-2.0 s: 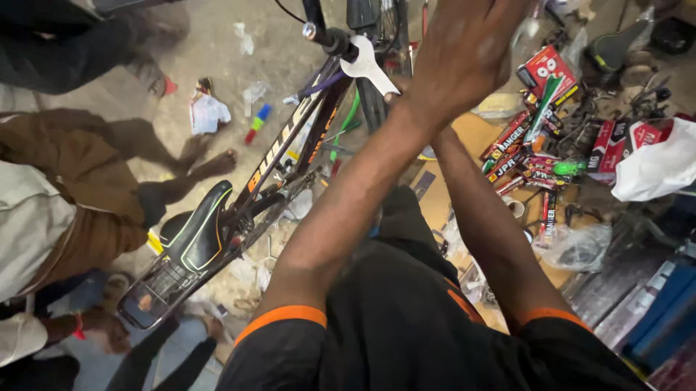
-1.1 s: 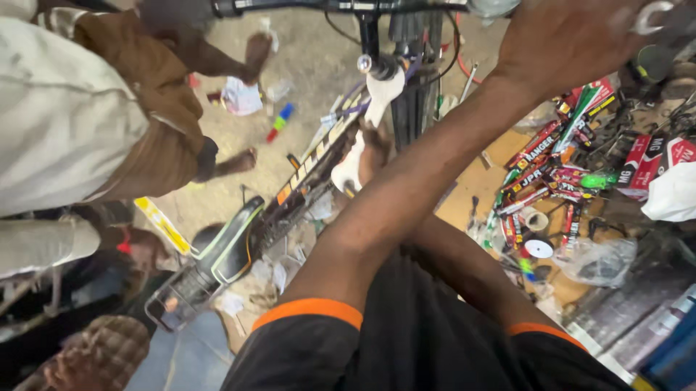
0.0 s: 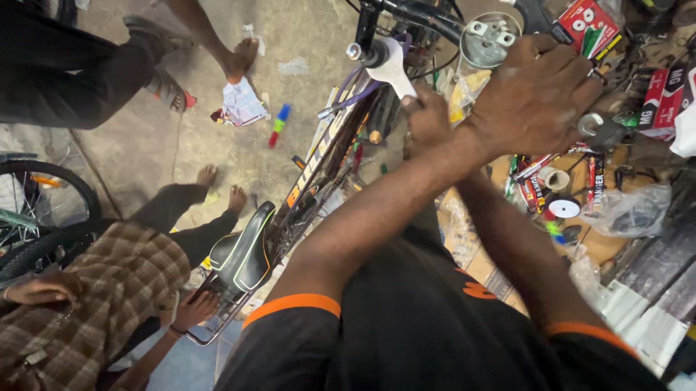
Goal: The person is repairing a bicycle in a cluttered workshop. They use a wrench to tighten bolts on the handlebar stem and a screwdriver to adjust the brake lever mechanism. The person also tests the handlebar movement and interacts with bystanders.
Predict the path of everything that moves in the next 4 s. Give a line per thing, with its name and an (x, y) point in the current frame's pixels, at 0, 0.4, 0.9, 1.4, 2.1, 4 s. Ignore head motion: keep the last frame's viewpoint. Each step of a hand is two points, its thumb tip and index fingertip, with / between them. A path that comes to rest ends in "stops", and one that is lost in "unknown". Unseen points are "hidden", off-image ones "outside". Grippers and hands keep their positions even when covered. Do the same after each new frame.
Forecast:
dark bicycle with orange and white lettering: (315, 163) (327, 171) (339, 161) (343, 160) (350, 157) (242, 148)
large flat silver wrench: (403, 90) (419, 121) (452, 195) (465, 198) (457, 183) (414, 137)
small metal socket tool: (589, 124) (548, 170) hidden hidden (424, 168) (446, 118)
left hand: (580, 124)/(586, 86) (551, 166)/(555, 136) (545, 122)/(541, 111) unknown
right hand: (406, 100)/(405, 100) (431, 135)/(426, 136) (454, 203)/(451, 204) (465, 204)/(465, 200) (459, 189)/(459, 188) (439, 123)/(456, 114)

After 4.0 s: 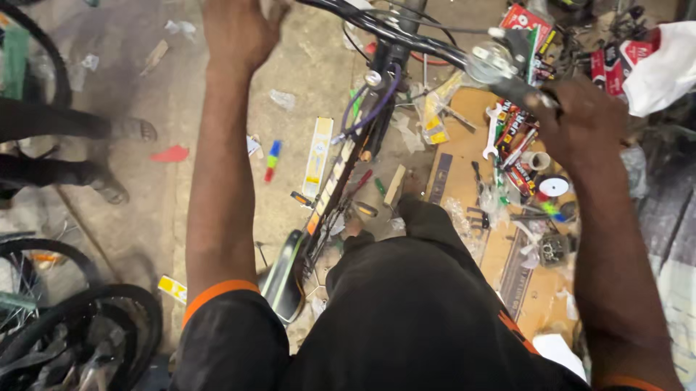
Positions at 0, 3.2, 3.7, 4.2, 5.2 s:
dark bicycle with orange and white lettering: (336, 177) (342, 182) (351, 188) (349, 183) (344, 169)
small metal socket tool: (538, 100) hidden hidden (517, 101) hidden
left hand: (281, 6)/outside (250, 94)/(246, 91) (275, 15)/(276, 5) unknown
right hand: (532, 106)/(547, 94) (578, 52)/(593, 40) (516, 132)/(548, 127) (512, 102)/(545, 100) (516, 35)/(549, 23)

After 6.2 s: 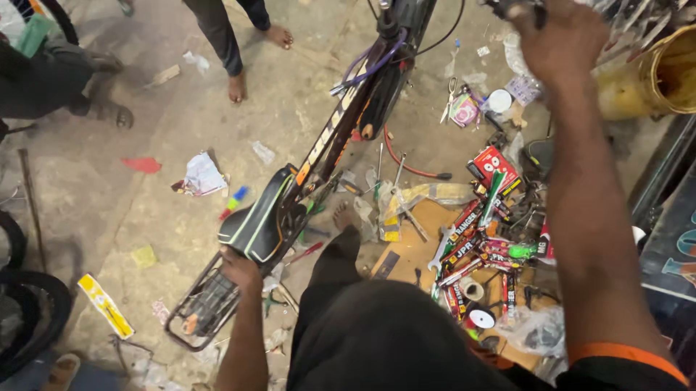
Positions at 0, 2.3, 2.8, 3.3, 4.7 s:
dark bicycle with orange and white lettering: (328, 133) hidden (319, 119) hidden (329, 125)
left hand: (222, 245)/(232, 247) (346, 294)/(346, 295) (348, 300)/(352, 304) (348, 296)/(350, 298) (349, 282)/(351, 286)

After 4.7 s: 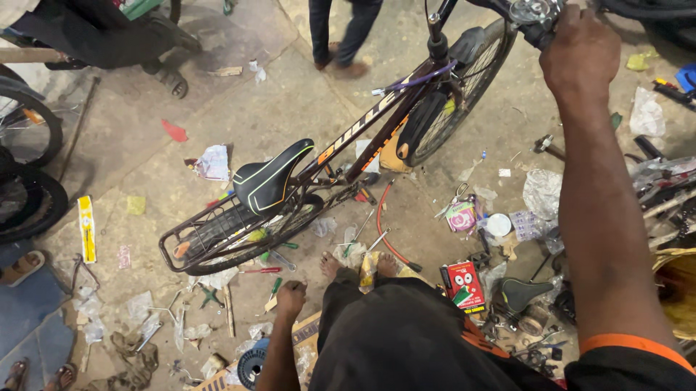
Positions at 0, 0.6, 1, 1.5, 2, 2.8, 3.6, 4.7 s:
dark bicycle with orange and white lettering: (357, 128) (352, 120) (356, 133) (348, 154) (371, 156) (382, 156) stops
small metal socket tool: hidden hidden hidden hidden hidden (580, 86) (521, 95) (526, 108)
left hand: (307, 278)/(307, 282) (309, 273)/(308, 281) (313, 273)/(310, 278) (324, 265)/(321, 266) (386, 219)/(385, 221) (492, 123)/(523, 129) (481, 129)/(514, 130) (477, 130)/(510, 136)
right hand: (571, 40)/(572, 21) (568, 22)/(573, 18) (567, 59)/(570, 58) (549, 101)/(554, 97) (531, 130)/(534, 118) (575, 93)/(569, 89) (522, 97)/(517, 102) (529, 110)/(521, 119)

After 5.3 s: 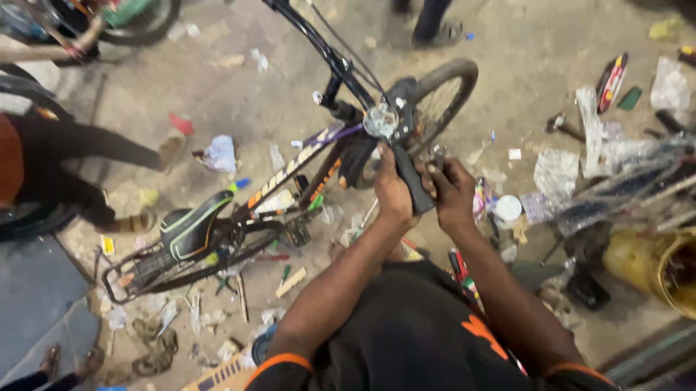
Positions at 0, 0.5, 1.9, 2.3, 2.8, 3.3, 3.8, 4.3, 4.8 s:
dark bicycle with orange and white lettering: (278, 179) (278, 174) (293, 150) (305, 174) (324, 224) (341, 184) (344, 187) (332, 176) (309, 203)
small metal socket tool: (439, 161) (428, 166) (433, 193) (468, 108) (465, 167) (471, 165) (462, 167) (441, 183) (447, 176)
left hand: (378, 149)/(412, 153) (406, 151)/(407, 148) (359, 195)/(370, 182) (361, 183)/(349, 167) (387, 221)/(354, 198) (393, 170)/(359, 153) (399, 157)/(372, 144) (388, 106)/(357, 98) (343, 38)/(293, 15)
right hand: (430, 168)/(429, 169) (422, 174)/(420, 176) (431, 187)/(430, 179) (466, 117)/(466, 111) (459, 167)/(459, 160) (467, 169)/(463, 163) (460, 171)/(457, 170) (440, 185)/(436, 183) (450, 180)/(447, 179)

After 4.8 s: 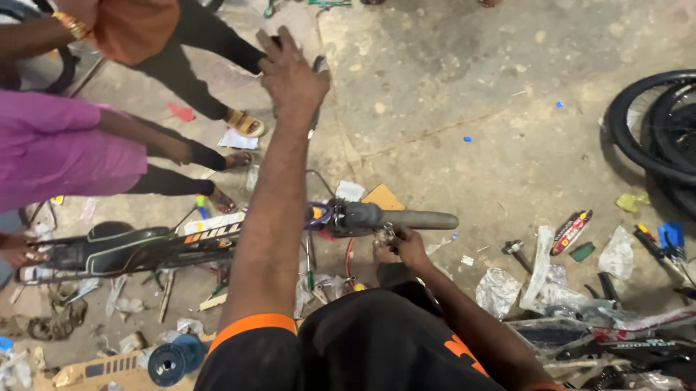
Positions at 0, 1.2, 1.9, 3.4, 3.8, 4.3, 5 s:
dark bicycle with orange and white lettering: (221, 232) (228, 228) (214, 240) (139, 245) (139, 245) (139, 245) (201, 205)
small metal socket tool: (389, 234) (394, 240) (386, 232) (236, 270) (253, 275) (344, 198) hidden
left hand: (326, 71)/(279, 28) (323, 93)/(277, 52) (300, 84)/(248, 58) (301, 268)/(297, 246) (274, 266)/(288, 261) (264, 275)/(271, 275) (296, 244)/(305, 245)
right hand: (391, 238)/(388, 236) (392, 240)/(388, 237) (386, 234)/(383, 230) (254, 281)/(235, 263) (264, 275)/(263, 267) (343, 206)/(348, 202) (319, 166)/(320, 154)

